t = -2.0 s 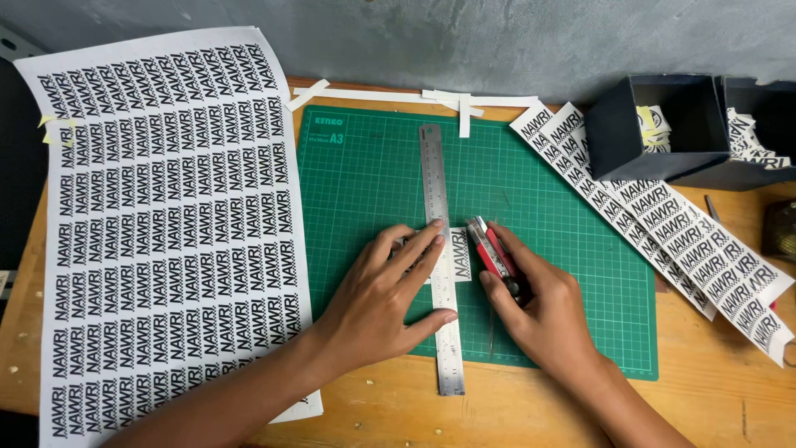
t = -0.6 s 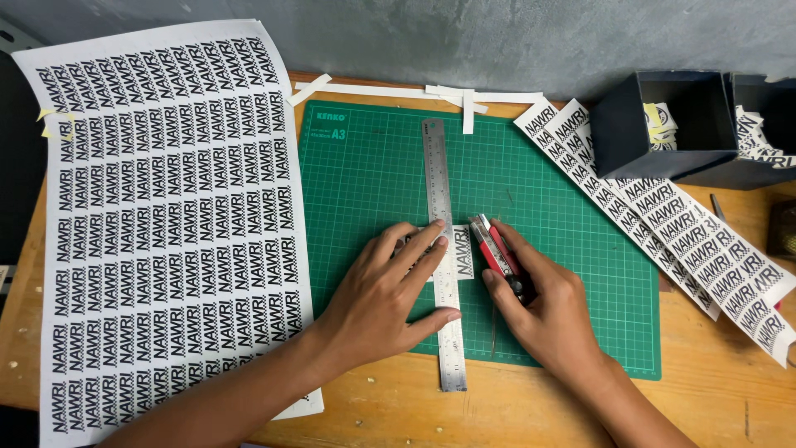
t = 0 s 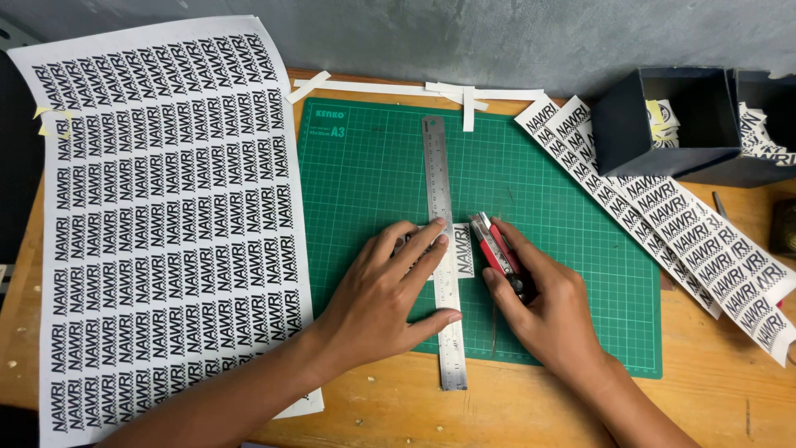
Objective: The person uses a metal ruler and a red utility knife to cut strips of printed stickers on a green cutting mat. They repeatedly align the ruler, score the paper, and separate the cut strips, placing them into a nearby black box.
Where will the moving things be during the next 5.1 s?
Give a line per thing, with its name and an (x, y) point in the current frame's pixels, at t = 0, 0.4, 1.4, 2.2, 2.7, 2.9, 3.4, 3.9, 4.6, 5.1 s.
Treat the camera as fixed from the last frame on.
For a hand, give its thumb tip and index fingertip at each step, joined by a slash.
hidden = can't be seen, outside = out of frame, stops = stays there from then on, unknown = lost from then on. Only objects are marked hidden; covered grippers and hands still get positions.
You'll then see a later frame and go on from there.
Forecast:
red utility knife: (500, 254) (501, 253) (499, 257) (499, 256) (489, 255) (478, 255) (468, 249) (476, 299) (484, 302) (476, 301)
left hand: (462, 313)/(445, 242) (462, 314)/(448, 246) (455, 309)/(447, 247) (455, 310)/(446, 248) (454, 312)/(444, 251) stops
right hand: (490, 273)/(494, 223) (491, 273)/(496, 222) (490, 278)/(494, 231) (492, 276)/(496, 232) (487, 276)/(487, 230) (482, 277)/(477, 228) (482, 270)/(472, 224) (484, 329)/(477, 273) (486, 326)/(477, 269) (486, 331)/(475, 276)

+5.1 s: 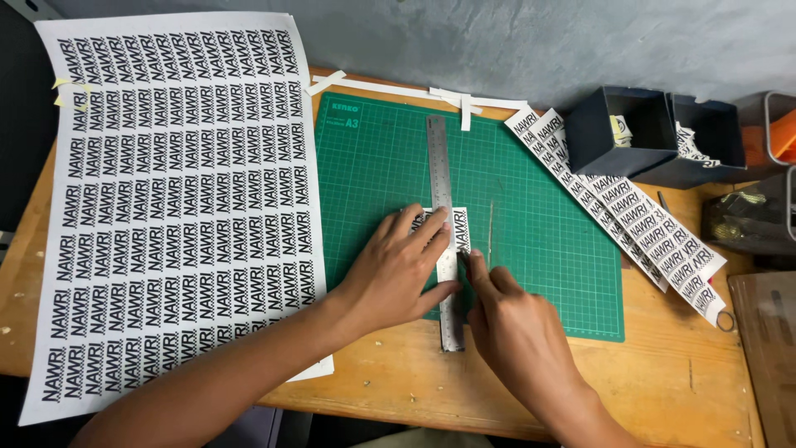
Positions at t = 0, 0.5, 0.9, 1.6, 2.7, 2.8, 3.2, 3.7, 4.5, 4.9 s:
metal ruler: (444, 231) (445, 233) (444, 232) (447, 232) (463, 231) (463, 231) (458, 234) (454, 234) (444, 225) (444, 221)
red utility knife: (473, 276) (497, 283) (489, 267) (519, 267) (722, 202) (720, 203) (576, 237) (520, 248) (484, 253) (484, 253)
short strip of NAWRI stickers: (427, 223) (427, 223) (427, 223) (427, 223) (427, 223) (427, 223) (422, 218) (463, 228) (456, 224) (457, 227)
single NAWRI sticker: (460, 229) (460, 229) (463, 226) (498, 199) (717, 140) (714, 136) hidden hidden hidden hidden
left hand: (459, 284)/(449, 232) (462, 285)/(457, 233) (461, 285)/(455, 226) (461, 292)/(481, 208) (661, 203)/(702, 145) (658, 199)/(701, 137) (505, 252)/(507, 215) (470, 287)/(449, 216) (459, 288)/(448, 217) (462, 282)/(448, 213)
right hand: (482, 303)/(472, 255) (493, 299)/(492, 255) (486, 297)/(466, 245) (520, 276)/(507, 223) (719, 217)/(729, 162) (721, 221)/(729, 169) (572, 253)/(565, 203) (522, 268)/(512, 213) (483, 269)/(474, 220) (484, 268)/(474, 220)

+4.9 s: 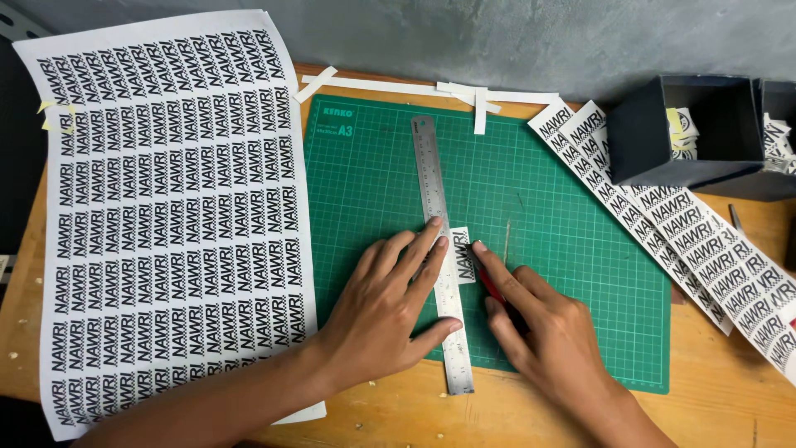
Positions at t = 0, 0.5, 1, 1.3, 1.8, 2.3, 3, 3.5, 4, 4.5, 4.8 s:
red utility knife: (491, 286) (491, 285) (490, 285) (492, 284) (491, 284) (492, 285) (519, 261) (515, 262) (515, 261) (511, 262) (500, 266)
right hand: (492, 303)/(479, 247) (492, 304)/(480, 248) (493, 304)/(478, 249) (494, 305)/(480, 247) (493, 303)/(481, 246) (494, 304)/(482, 247) (512, 285)/(517, 226) (510, 286)/(515, 226) (509, 287)/(514, 227) (505, 290)/(512, 227) (496, 294)/(501, 229)

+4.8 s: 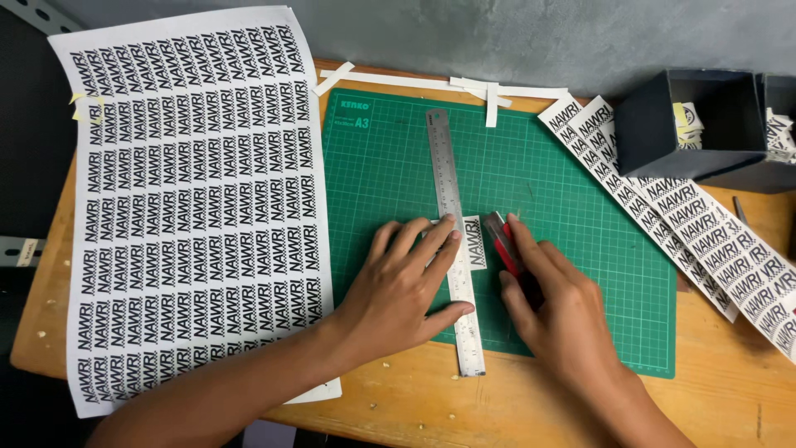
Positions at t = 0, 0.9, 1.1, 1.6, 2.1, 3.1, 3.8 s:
red utility knife: (510, 253) (480, 245) (473, 243) (482, 299) (509, 298) (659, 238) outside
single NAWRI sticker: hidden hidden hidden (472, 243) (472, 243) (683, 157) outside
left hand: (474, 307)/(457, 236) (465, 307)/(454, 244) (463, 307)/(452, 249) (469, 304)/(454, 238) (474, 305)/(465, 238) (589, 297)/(670, 186) (727, 225)/outside
right hand: (506, 279)/(511, 216) (498, 271)/(482, 215) (496, 275)/(477, 216) (502, 335)/(490, 272) (509, 326)/(503, 252) (657, 263)/(661, 193) outside

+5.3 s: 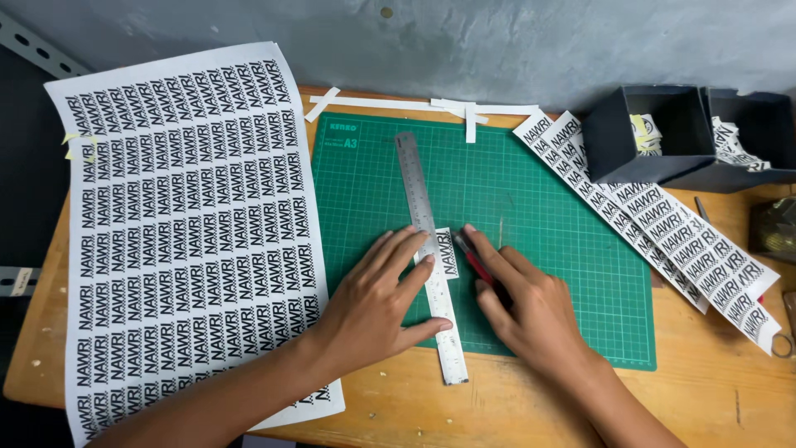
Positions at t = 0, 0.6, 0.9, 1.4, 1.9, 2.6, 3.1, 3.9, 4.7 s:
red utility knife: (478, 264) (478, 270) (478, 271) (477, 271) (477, 271) (487, 264) (461, 259) (450, 276) (475, 310)
single NAWRI sticker: hidden hidden hidden hidden hidden hidden hidden (443, 250) (463, 256)
right hand: (483, 285)/(468, 225) (484, 289)/(468, 233) (484, 289)/(468, 234) (483, 289)/(467, 234) (483, 289)/(467, 234) (483, 285)/(483, 235) (465, 281)/(458, 227) (468, 305)/(453, 251) (478, 330)/(460, 269)

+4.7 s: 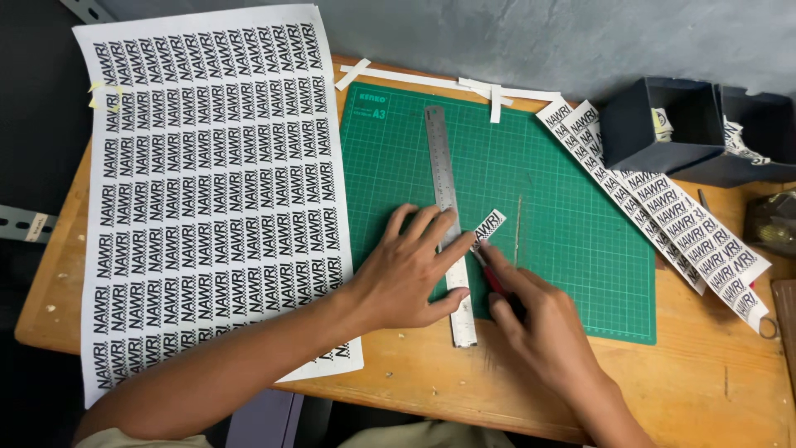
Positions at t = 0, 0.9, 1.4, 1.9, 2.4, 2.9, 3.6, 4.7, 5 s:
red utility knife: (496, 280) (714, 194) (775, 184) (589, 234) (535, 244) (492, 230) stops
single NAWRI sticker: (488, 228) (746, 137) (781, 127) hidden hidden hidden hidden hidden hidden
left hand: (469, 290)/(472, 234) (644, 218)/(719, 142) (708, 201)/(768, 133) (501, 244)/(510, 189) (459, 274)/(446, 208) (454, 271)/(444, 208) (455, 271)/(451, 200) (457, 274)/(449, 205) (459, 271)/(448, 210)
right hand: (498, 299)/(484, 241) (701, 213)/(717, 156) (770, 206)/(777, 154) (585, 257)/(585, 197) (534, 266)/(527, 209) (485, 248)/(480, 194) (488, 250)/(491, 196) stops

